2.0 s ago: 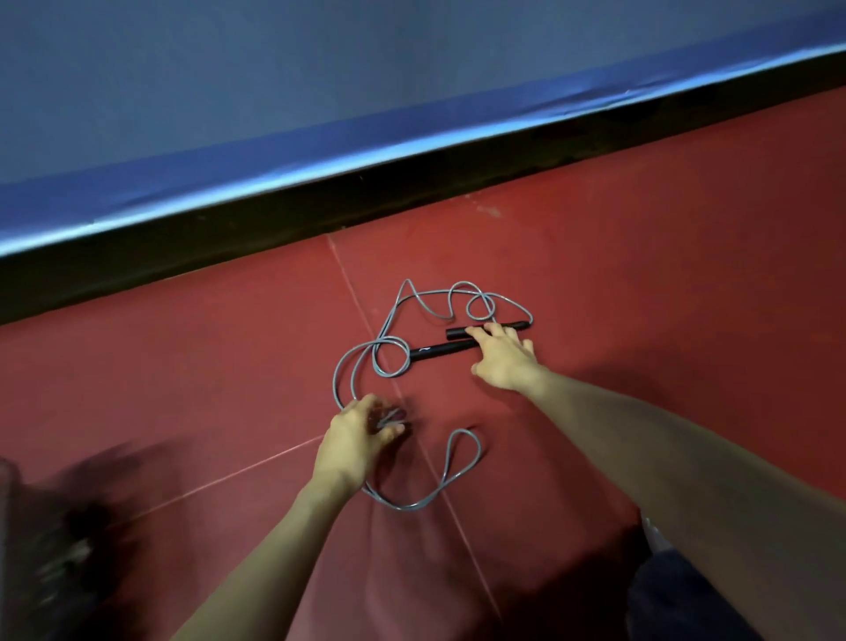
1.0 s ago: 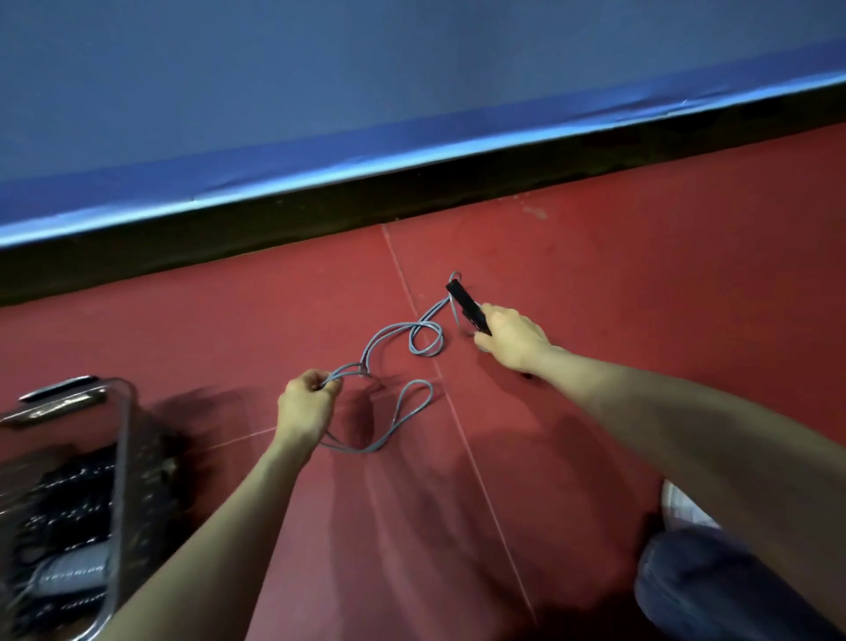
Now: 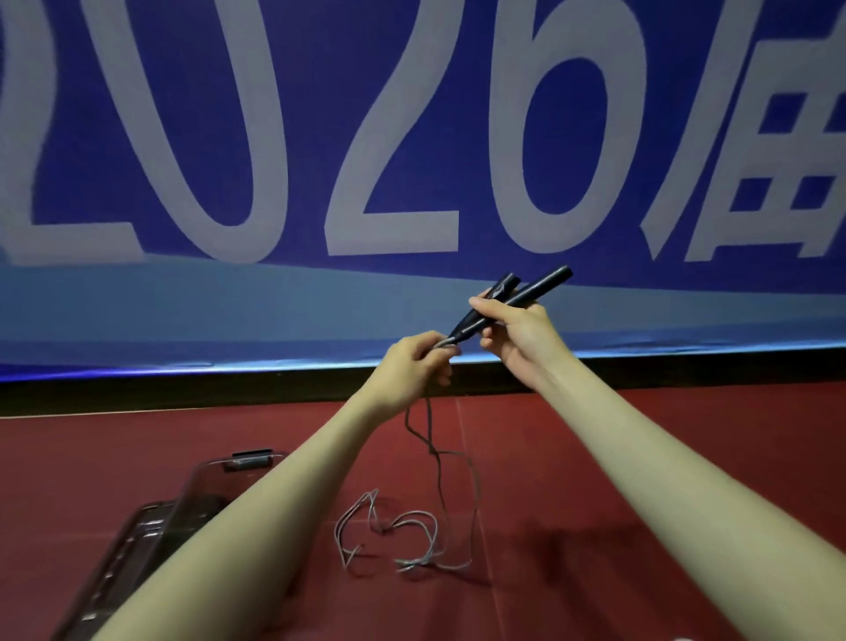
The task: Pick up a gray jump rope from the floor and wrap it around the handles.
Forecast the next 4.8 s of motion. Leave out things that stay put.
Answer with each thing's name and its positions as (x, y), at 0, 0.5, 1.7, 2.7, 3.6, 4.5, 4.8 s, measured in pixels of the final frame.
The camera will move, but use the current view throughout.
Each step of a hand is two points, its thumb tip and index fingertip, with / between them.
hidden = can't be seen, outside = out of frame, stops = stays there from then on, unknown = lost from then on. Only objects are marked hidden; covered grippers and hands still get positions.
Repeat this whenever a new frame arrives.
gray jump rope with black handles: (492, 309) (474, 316) (433, 347) (538, 283) (494, 313) (443, 330) (423, 306)
left hand: (452, 348)/(459, 356) (419, 327)/(438, 307) (391, 306)/(407, 310) (427, 349)/(429, 377) (422, 333)/(389, 346) (408, 291)/(409, 314) (379, 277)/(365, 316)
right hand: (469, 303)/(479, 303) (510, 300)/(507, 292) (442, 386)/(440, 373) (522, 291)/(517, 304) (489, 329)/(493, 337) (447, 330)/(436, 321) (466, 323)/(440, 281)

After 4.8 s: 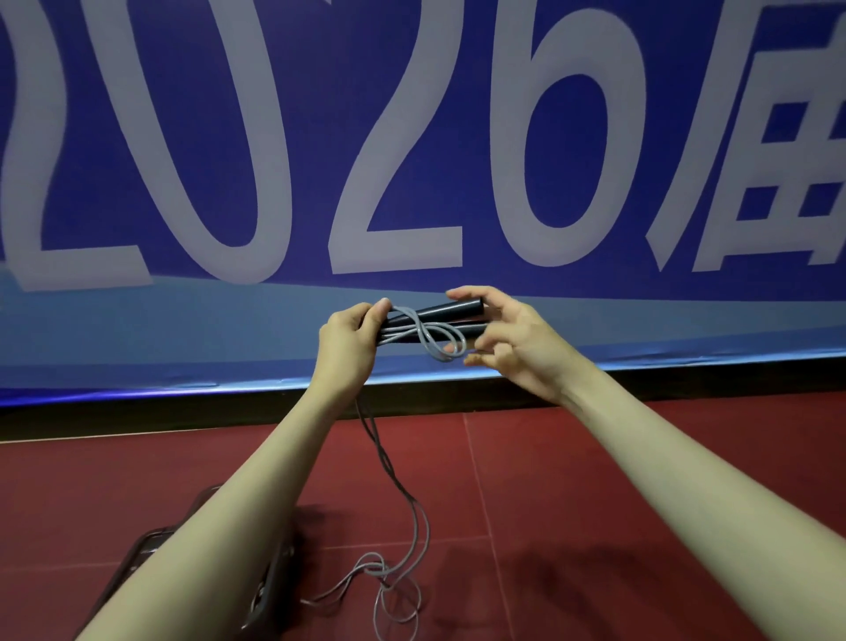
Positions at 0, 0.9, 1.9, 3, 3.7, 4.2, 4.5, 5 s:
gray jump rope with black handles: (428, 326) (439, 329) (468, 378) (418, 324) (470, 299) (447, 354) (432, 386) (422, 391)
left hand: (384, 299)/(370, 338) (399, 308)/(380, 347) (432, 341)/(407, 377) (384, 333)/(375, 340) (505, 379)/(484, 399) (444, 334)/(444, 344) (442, 342)/(427, 345) (440, 335)/(435, 366)
right hand: (473, 344)/(445, 302) (474, 308)/(474, 311) (503, 371)/(499, 377) (461, 296)/(472, 313) (509, 282)/(516, 295) (460, 339)/(458, 334) (462, 361)/(454, 357) (461, 349)/(452, 348)

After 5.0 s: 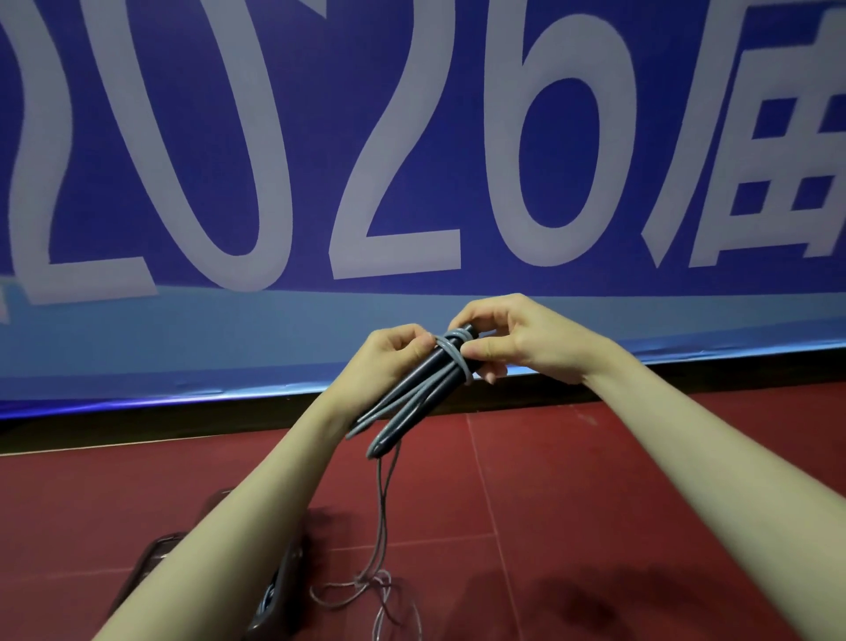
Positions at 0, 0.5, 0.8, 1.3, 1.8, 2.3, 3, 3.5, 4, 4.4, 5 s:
gray jump rope with black handles: (423, 389) (419, 315) (456, 283) (474, 280) (460, 288) (453, 345) (442, 392) (417, 371) (431, 401) (441, 396) (472, 398)
left hand: (439, 335)/(435, 365) (442, 326)/(458, 345) (474, 337)/(493, 360) (467, 316)/(475, 347) (455, 287)/(466, 324) (446, 323)/(438, 326) (452, 340)/(443, 361) (436, 328)/(436, 346) (457, 369)/(457, 388) (446, 407)/(452, 407) (455, 439)/(449, 451)
right hand: (460, 348)/(451, 347) (468, 300)/(459, 295) (500, 280)/(497, 276) (514, 270)/(515, 265) (485, 286)/(488, 273) (465, 323)/(470, 320) (472, 353)/(470, 354) (462, 335)/(454, 341) (475, 380)/(462, 379) (482, 393)/(479, 391) (504, 401)/(503, 399)

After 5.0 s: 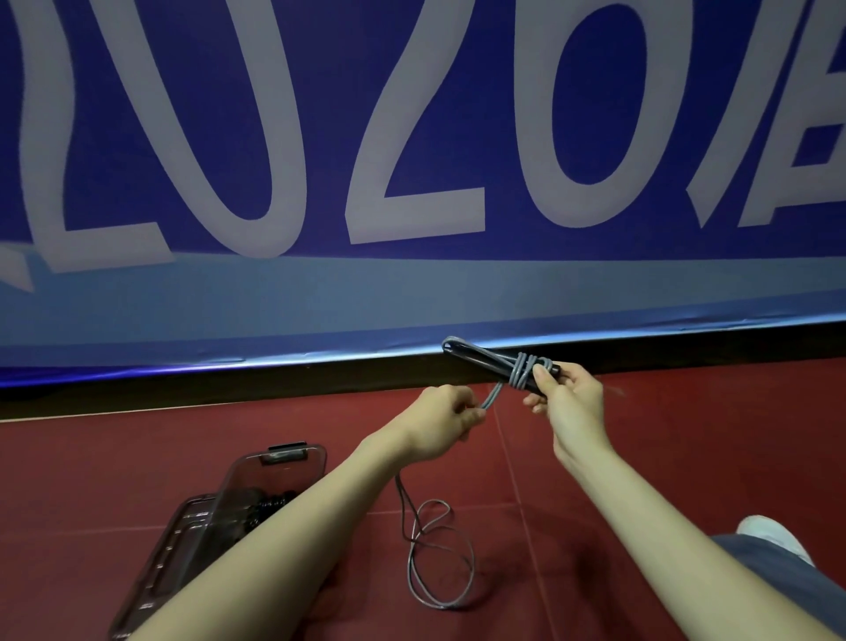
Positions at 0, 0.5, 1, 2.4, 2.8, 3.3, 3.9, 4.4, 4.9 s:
gray jump rope with black handles: (502, 366) (494, 369) (476, 393) (548, 324) (532, 345) (527, 355) (506, 388) (492, 407) (501, 365)
left hand: (484, 409)/(477, 422) (487, 383)/(483, 391) (477, 368)/(471, 372) (501, 359)/(504, 374) (519, 375)/(526, 406) (505, 380)/(490, 386) (484, 369)/(473, 370) (500, 371)/(472, 397) (491, 328)/(493, 363)
right hand: (536, 369)/(536, 368) (521, 367)/(524, 361) (503, 384)/(502, 376) (578, 345)/(578, 345) (577, 352)/(579, 343) (570, 359)/(569, 338) (535, 374)/(535, 368) (535, 383)/(529, 379) (548, 365)/(540, 359)

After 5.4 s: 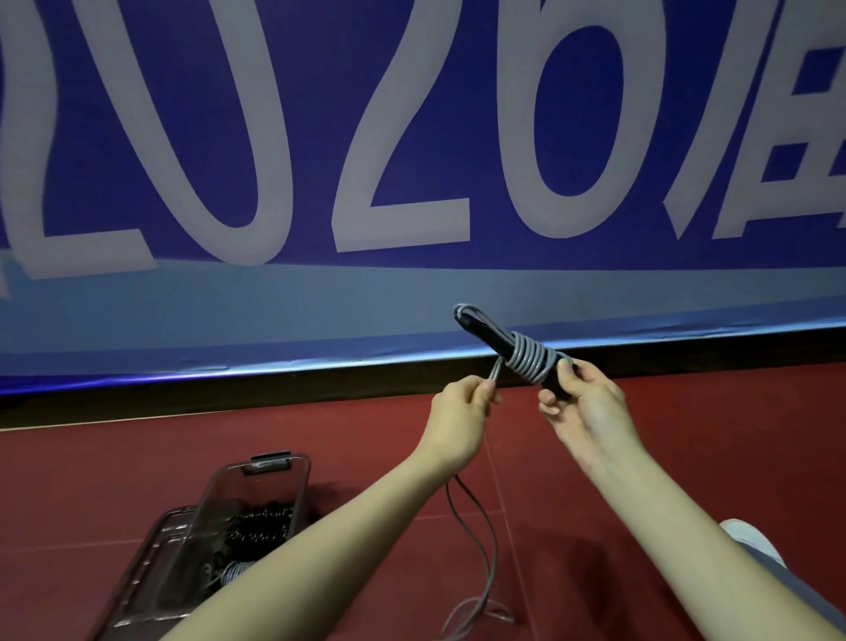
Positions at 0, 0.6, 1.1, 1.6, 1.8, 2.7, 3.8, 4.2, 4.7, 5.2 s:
gray jump rope with black handles: (516, 350) (520, 365) (509, 377) (499, 392) (493, 401) (458, 422) (478, 385) (501, 376) (513, 383) (489, 393)
left hand: (488, 378)/(497, 407) (503, 395)/(486, 401) (495, 388)/(473, 383) (482, 395)/(466, 383) (476, 402)/(461, 378) (452, 422)/(442, 407) (451, 372)/(457, 379) (485, 399)/(479, 409) (489, 420)/(472, 421) (463, 381)/(443, 380)
right hand: (552, 364)/(550, 361) (561, 366)/(565, 355) (543, 379)/(547, 367) (526, 391)/(530, 384) (520, 400)/(524, 396) (495, 407)/(489, 402) (519, 388)/(514, 377) (539, 385)/(532, 377) (553, 392)/(553, 383) (527, 389)/(524, 381)

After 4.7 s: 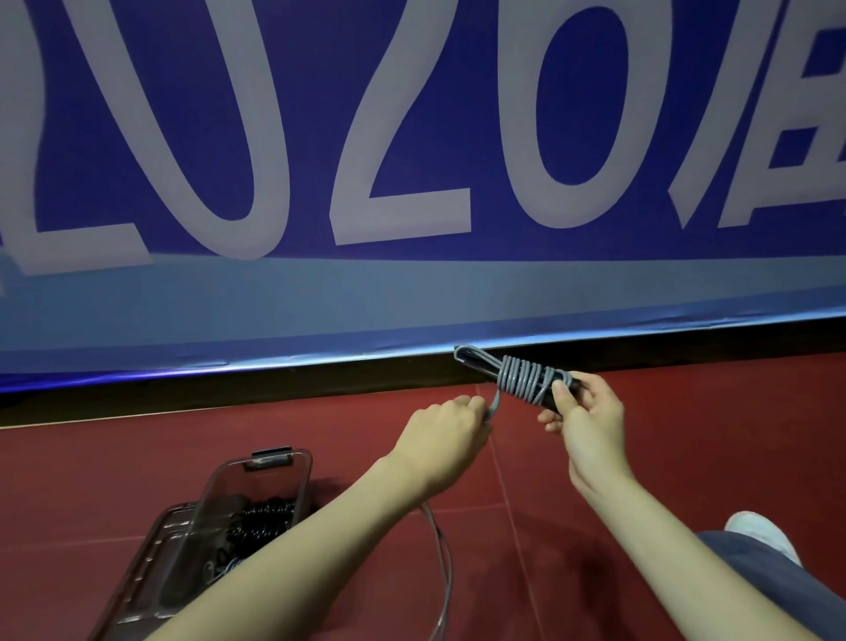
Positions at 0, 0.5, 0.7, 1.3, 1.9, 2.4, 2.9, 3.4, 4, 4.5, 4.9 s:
gray jump rope with black handles: (518, 377) (493, 387) (485, 395) (475, 415) (476, 375) (518, 363) (511, 366) (478, 377) (514, 352) (502, 372) (475, 390)
left hand: (493, 414)/(476, 415) (467, 375)/(446, 374) (463, 391)/(448, 385) (450, 410)/(445, 410) (445, 346)/(453, 355) (474, 408)/(457, 426) (481, 372)/(452, 383) (445, 352)/(440, 363) (481, 338)/(497, 323) (484, 355)/(490, 341) (452, 376)/(462, 368)
right hand: (559, 386)/(558, 376) (532, 383)/(530, 374) (523, 387)/(522, 375) (524, 399)/(517, 383) (519, 375)/(514, 366) (559, 374)/(558, 364) (559, 368)/(559, 349) (525, 363)/(528, 352) (550, 370)/(541, 362) (536, 387)/(529, 379) (509, 403)/(501, 397)

